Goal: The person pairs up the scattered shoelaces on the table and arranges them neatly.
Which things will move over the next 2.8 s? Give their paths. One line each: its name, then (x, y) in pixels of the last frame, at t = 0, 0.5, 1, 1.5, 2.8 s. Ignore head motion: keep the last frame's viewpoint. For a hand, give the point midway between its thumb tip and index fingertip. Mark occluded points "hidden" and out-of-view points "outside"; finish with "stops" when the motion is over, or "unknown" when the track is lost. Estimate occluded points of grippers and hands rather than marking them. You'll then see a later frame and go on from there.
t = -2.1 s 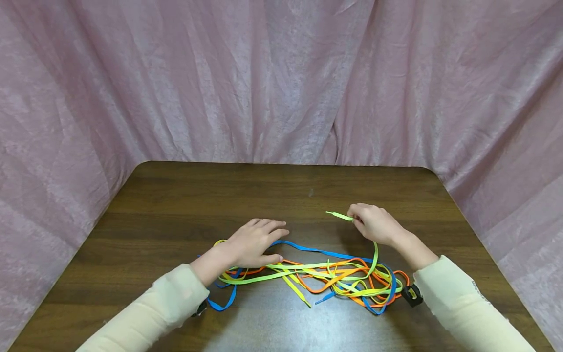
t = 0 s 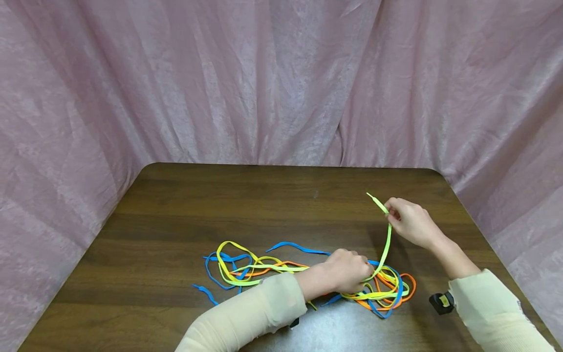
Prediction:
neon green shoelace: (368, 279) (366, 279) (367, 277) (361, 273) (308, 244)
left hand: (359, 280) (353, 282) (355, 277) (350, 275) (299, 249)
right hand: (383, 215) (383, 217) (383, 217) (385, 218) (406, 218)

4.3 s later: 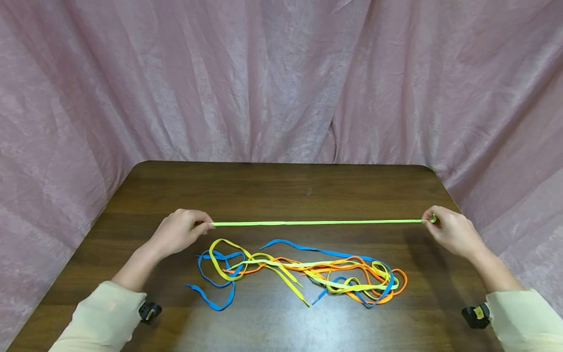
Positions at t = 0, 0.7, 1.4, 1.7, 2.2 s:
neon green shoelace: (301, 223) (301, 221) (299, 219) (297, 214) (295, 201)
left hand: (211, 226) (184, 219) (176, 215) (178, 212) (176, 200)
right hand: (421, 221) (422, 225) (419, 223) (415, 218) (408, 203)

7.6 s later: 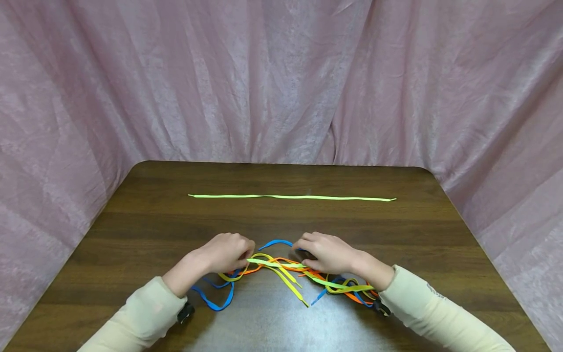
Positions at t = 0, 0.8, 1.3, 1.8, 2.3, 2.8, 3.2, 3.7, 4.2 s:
neon green shoelace: (331, 284) (328, 284) (325, 284) (324, 284) (325, 236) (324, 232) (313, 228) (303, 227) (295, 223)
left hand: (244, 261) (238, 247) (235, 248) (226, 242) (216, 236) (205, 230) (195, 223) (182, 221) (175, 220)
right hand: (296, 256) (302, 262) (304, 253) (312, 246) (327, 240) (341, 236) (348, 236) (358, 234) (371, 230)

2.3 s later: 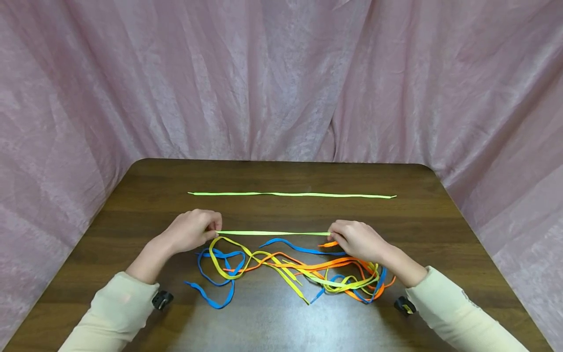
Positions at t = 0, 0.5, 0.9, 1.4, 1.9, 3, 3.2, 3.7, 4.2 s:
neon green shoelace: (325, 234) (324, 230) (314, 226) (304, 225) (295, 221) (286, 219) (288, 219) (290, 213) (292, 208)
left hand: (216, 234) (205, 228) (195, 221) (182, 220) (175, 218) (165, 215) (168, 215) (176, 210) (178, 204)
right hand: (327, 238) (341, 234) (348, 234) (359, 232) (371, 228) (397, 222) (398, 222) (399, 216) (400, 210)

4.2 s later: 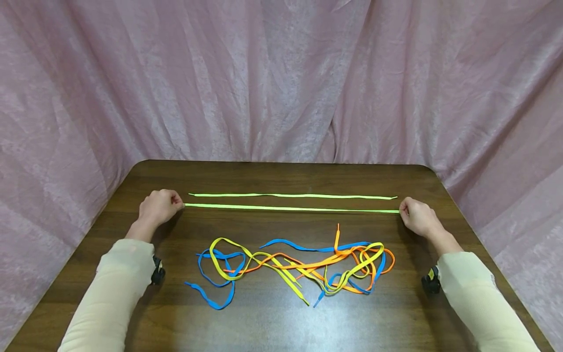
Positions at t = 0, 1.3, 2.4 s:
left hand: (179, 205) (183, 198) (189, 194)
right hand: (400, 210) (397, 200) (394, 199)

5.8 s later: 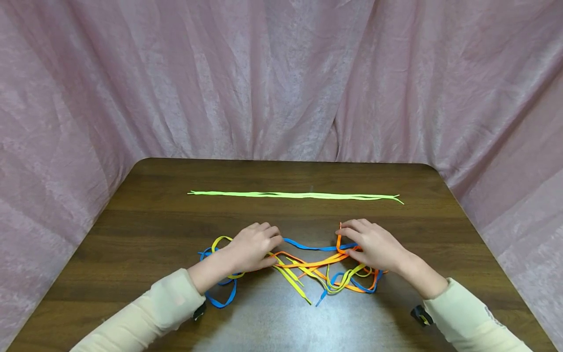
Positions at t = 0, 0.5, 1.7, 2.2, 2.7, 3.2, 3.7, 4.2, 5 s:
orange shoelace: (331, 257) (331, 257) (317, 260) (313, 257) (312, 258) (308, 253) (305, 248) (302, 242) (296, 233)
left hand: (276, 252) (288, 263) (297, 254) (292, 249) (280, 249) (262, 244) (247, 238) (228, 234) (198, 228)
right hand: (339, 242) (330, 251) (315, 260) (316, 261) (321, 262) (327, 259) (338, 252) (348, 248) (368, 238)

